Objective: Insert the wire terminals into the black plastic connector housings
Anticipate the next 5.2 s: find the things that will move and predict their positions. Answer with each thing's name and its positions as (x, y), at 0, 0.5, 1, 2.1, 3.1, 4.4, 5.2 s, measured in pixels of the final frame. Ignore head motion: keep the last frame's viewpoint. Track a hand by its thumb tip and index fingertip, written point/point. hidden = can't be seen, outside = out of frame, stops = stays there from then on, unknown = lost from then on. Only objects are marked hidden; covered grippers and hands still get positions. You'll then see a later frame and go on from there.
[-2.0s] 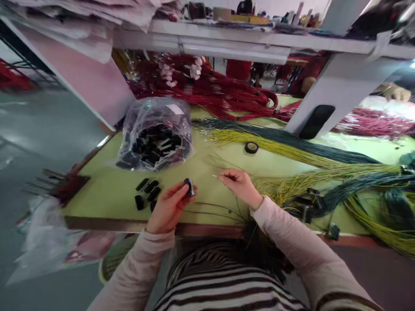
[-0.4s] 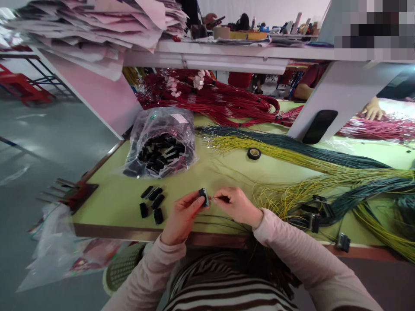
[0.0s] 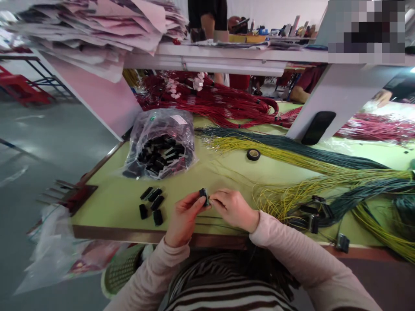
black connector housing: (204, 198) (206, 196) (198, 190) (203, 193) (202, 193) (227, 171) (295, 203)
dark green wire: (219, 203) (222, 201) (225, 209) (233, 215) (233, 220) (246, 201) hidden
yellow wire: (233, 174) (233, 174) (214, 179) (220, 195) (216, 196) (241, 177) hidden
left hand: (205, 199)/(203, 192) (205, 197)/(203, 190) (200, 190)/(200, 187) (203, 194)/(204, 189) (204, 195)/(203, 189) (188, 161)/(190, 162) (180, 161)/(188, 160)
right hand: (212, 200)/(209, 205) (214, 199)/(212, 203) (208, 182)/(212, 190) (217, 194)/(216, 199) (210, 194)/(209, 198) (239, 179)/(233, 173) (206, 201)/(206, 203)

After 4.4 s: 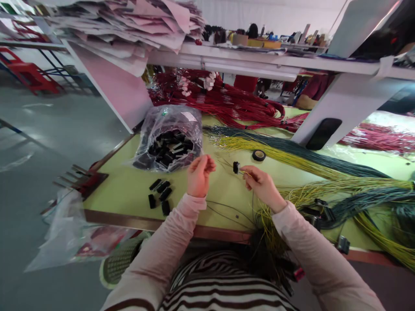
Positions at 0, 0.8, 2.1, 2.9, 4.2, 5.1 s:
black connector housing: (236, 167) (299, 201) stops
black connector housing: (166, 207) (166, 207) (168, 205) (210, 204) (209, 200) (211, 200)
dark green wire: (226, 217) hidden hidden (224, 202) (227, 204) (225, 205)
left hand: (200, 155)/(202, 156) (193, 155)/(201, 154) (171, 206)/(167, 204) (207, 200)/(206, 195) (209, 203)/(206, 192) (211, 203)/(207, 193)
right hand: (246, 176)/(240, 170) (212, 196)/(211, 198) (199, 243)/(200, 236) (216, 204)/(214, 206) (220, 204)/(219, 210) (218, 203)/(215, 207)

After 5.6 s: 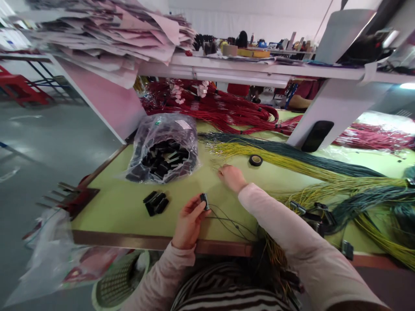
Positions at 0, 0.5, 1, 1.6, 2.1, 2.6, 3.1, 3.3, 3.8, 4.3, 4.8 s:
black connector housing: (204, 202) (206, 205) (208, 210) (209, 212) (210, 211) (210, 209) (210, 208) (211, 207) (221, 224) hidden hidden
black connector housing: (162, 206) (162, 206) (162, 206) (162, 206) (162, 206) (162, 206) (162, 206) (162, 206) (162, 206) (161, 204) (186, 203)
dark green wire: (228, 219) (228, 220) (233, 228) (233, 230) (235, 233) (237, 232) (237, 232) (238, 237) (239, 236) hidden hidden
yellow wire: (221, 168) (219, 192) (227, 210) (228, 213) (228, 210) (228, 210) (226, 209) (225, 211) (234, 220) hidden hidden
dark green wire: hidden hidden hidden hidden hidden hidden hidden hidden hidden (214, 209) (222, 221)
left hand: (204, 204)/(201, 197) (204, 206)/(203, 198) (206, 212)/(205, 202) (207, 214)/(206, 204) (210, 214)/(206, 202) (210, 213)/(207, 200) (209, 211)/(206, 200) (210, 211)/(207, 200) (191, 206)/(190, 194) (164, 206)/(163, 199) (191, 208)/(190, 197)
right hand: (218, 176)/(220, 180) (215, 192)/(213, 195) (217, 211)/(216, 217) (219, 214)/(219, 221) (224, 211)/(230, 221) (222, 210)/(225, 220) (218, 209)/(216, 213) (218, 209)/(218, 215) (231, 211)/(229, 223) (208, 216)/(209, 219) (208, 204)/(202, 206)

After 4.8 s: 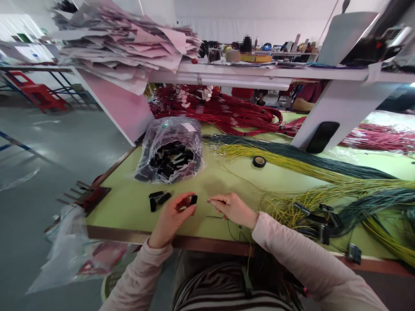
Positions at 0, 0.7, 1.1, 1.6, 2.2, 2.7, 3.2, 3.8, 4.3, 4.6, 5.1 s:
black connector housing: (192, 200) (217, 212) (212, 207) (212, 206) (210, 205) (213, 206) (212, 205) (213, 204) (214, 202) stops
dark green wire: (226, 219) (234, 224) (234, 227) (234, 229) (235, 229) (228, 209) (228, 211) (228, 208) (230, 206) (230, 207) (240, 223)
left hand: (196, 205)/(195, 195) (216, 209)/(215, 205) (210, 205)/(210, 200) (212, 206)/(207, 200) (210, 204)/(207, 200) (211, 205)/(207, 199) (211, 203)/(208, 198) (211, 201)/(209, 197) (212, 203)/(209, 196) stops
right hand: (213, 202)/(207, 205) (221, 200)/(221, 204) (221, 210)/(222, 214) (221, 210)/(222, 215) (223, 210)/(221, 215) (220, 207)/(220, 215) (221, 211)/(220, 215) (220, 209)/(219, 213) (220, 208)/(218, 211) (221, 208)/(217, 211) (221, 204)/(220, 208)

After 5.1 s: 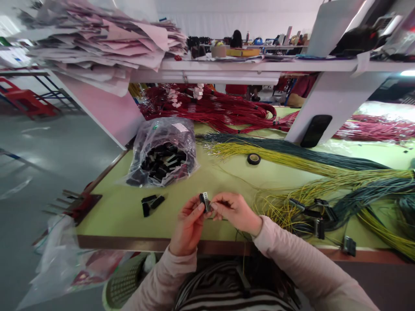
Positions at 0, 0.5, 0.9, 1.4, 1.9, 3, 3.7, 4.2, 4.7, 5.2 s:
black connector housing: (206, 202) (200, 195) (197, 195) (202, 199) (203, 199) (205, 200) hidden hidden hidden hidden
black connector housing: (158, 202) (158, 202) (158, 202) (158, 202) (158, 202) (158, 202) (159, 202) (160, 201) (194, 194) (211, 198)
dark green wire: (231, 225) (224, 211) (220, 208) (227, 218) (226, 220) (226, 224) hidden hidden hidden hidden
yellow wire: (233, 175) (215, 164) (201, 163) (214, 196) (215, 199) (214, 200) (235, 244) hidden hidden hidden
dark green wire: hidden (217, 219) (217, 219) (217, 219) (217, 219) (217, 219) (217, 219) (202, 213) (218, 205) (222, 197)
left hand: (204, 205)/(201, 197) (199, 195)/(197, 190) (196, 195)/(195, 190) (199, 199)/(200, 192) (200, 201)/(200, 193) (203, 203)/(201, 194) (160, 202)/(160, 197) (163, 203)/(165, 199) (196, 192)/(193, 187) (211, 197)/(211, 192)
right hand: (211, 206)/(210, 210) (216, 167)/(216, 173) (205, 166)/(204, 168) (211, 197)/(209, 201) (212, 201)/(213, 205) (211, 201)/(209, 205) (243, 237)/(252, 256) (204, 219)/(202, 221) (208, 210)/(207, 212) (214, 196)/(212, 198)

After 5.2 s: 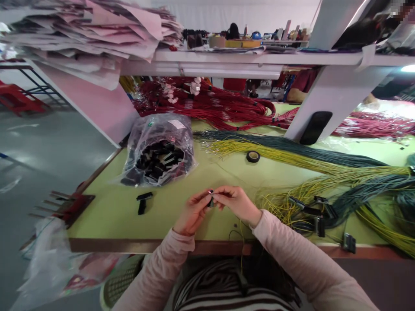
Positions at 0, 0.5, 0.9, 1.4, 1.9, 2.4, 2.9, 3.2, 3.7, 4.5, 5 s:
black connector housing: (211, 198) (207, 196) (208, 196) (209, 197) (208, 197) (208, 197) (208, 197) (208, 196) (201, 196) (208, 197) (210, 198)
dark green wire: (222, 196) (222, 200) (223, 199) (223, 199) (222, 199) (222, 200) (220, 201) (223, 200) (226, 210) (230, 215) (233, 217)
yellow wire: hidden hidden hidden hidden hidden hidden hidden hidden (211, 152) (224, 191) (225, 197)
left hand: (211, 197)/(211, 191) (206, 194)/(206, 188) (206, 195)/(205, 189) (210, 197)/(206, 190) (208, 196)/(206, 190) (207, 195)/(205, 190) (209, 196)/(206, 190) (206, 194)/(204, 190) (203, 192)/(201, 188) (206, 196)/(207, 190) (208, 196)/(207, 190)
right hand: (213, 196)/(211, 198) (217, 203)/(216, 206) (219, 201)/(217, 205) (217, 201)/(216, 206) (218, 200)/(217, 205) (216, 201)/(215, 206) (215, 201)/(213, 207) (217, 201)/(216, 205) (207, 159)/(209, 158) (218, 192)/(218, 195) (220, 198)/(222, 205)

